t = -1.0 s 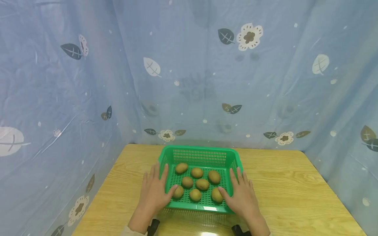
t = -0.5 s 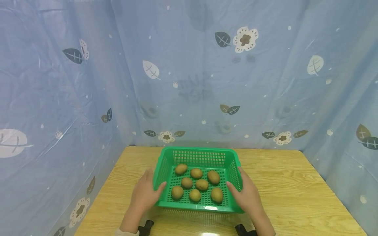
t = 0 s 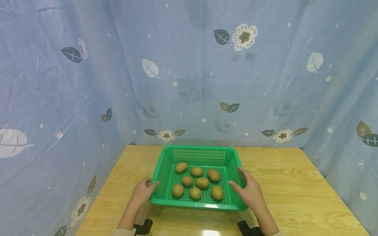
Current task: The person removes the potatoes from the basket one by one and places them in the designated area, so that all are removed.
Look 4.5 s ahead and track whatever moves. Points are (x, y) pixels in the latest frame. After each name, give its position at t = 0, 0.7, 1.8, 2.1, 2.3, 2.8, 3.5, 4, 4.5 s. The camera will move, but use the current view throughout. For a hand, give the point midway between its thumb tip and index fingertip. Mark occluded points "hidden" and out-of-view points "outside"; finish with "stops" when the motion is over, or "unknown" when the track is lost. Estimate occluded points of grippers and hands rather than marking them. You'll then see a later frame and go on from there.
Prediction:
right hand: (236, 174) (235, 175) (222, 153) (219, 150) (217, 150) (214, 155) (214, 166) (215, 170) (214, 173)

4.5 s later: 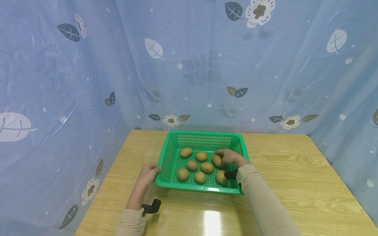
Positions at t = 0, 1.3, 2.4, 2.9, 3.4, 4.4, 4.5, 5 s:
brown oval potato: (218, 161) (217, 154) (219, 138) (235, 136) (259, 141) (258, 159) stops
right hand: (219, 160) (218, 153) (219, 137) (237, 134) (261, 138) (261, 157) stops

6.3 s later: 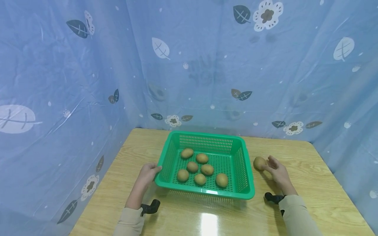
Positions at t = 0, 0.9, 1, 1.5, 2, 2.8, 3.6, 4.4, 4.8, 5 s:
right hand: (268, 161) (266, 153) (265, 151) (258, 146) (247, 143) (228, 145) (221, 156) (220, 170) (220, 174) (222, 177)

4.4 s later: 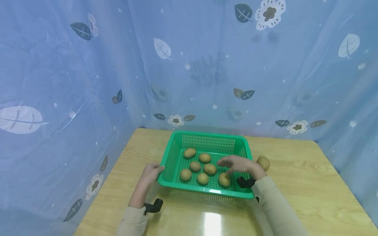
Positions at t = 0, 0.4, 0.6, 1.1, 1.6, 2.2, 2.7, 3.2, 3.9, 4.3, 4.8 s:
yellowish plump potato: (224, 180) (224, 180) (224, 180) (224, 180) (224, 181) (225, 182) (223, 178) (221, 173) (223, 158) (229, 153) (241, 148)
right hand: (222, 170) (223, 174) (224, 176) (224, 179) (224, 181) (225, 183) (222, 179) (221, 174) (223, 158) (229, 152) (243, 147)

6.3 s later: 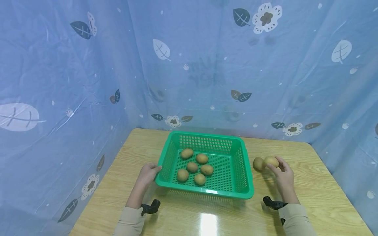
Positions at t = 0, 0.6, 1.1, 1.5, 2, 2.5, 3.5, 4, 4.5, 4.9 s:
right hand: (275, 160) (277, 164) (278, 165) (278, 164) (279, 164) (281, 164) (283, 159) (272, 148) (264, 141) (251, 137)

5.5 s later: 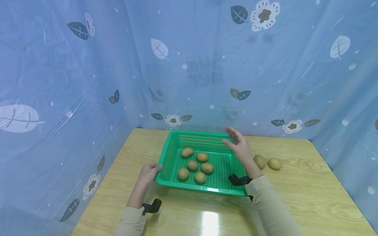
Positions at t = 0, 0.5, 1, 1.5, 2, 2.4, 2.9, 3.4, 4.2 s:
small tan oval potato: (202, 157) (202, 157) (202, 157) (202, 157) (202, 157) (202, 157) (202, 156) (203, 156) (203, 148)
right hand: (227, 133) (213, 133) (206, 138) (203, 147) (202, 153) (202, 155) (201, 155) (202, 155) (202, 146)

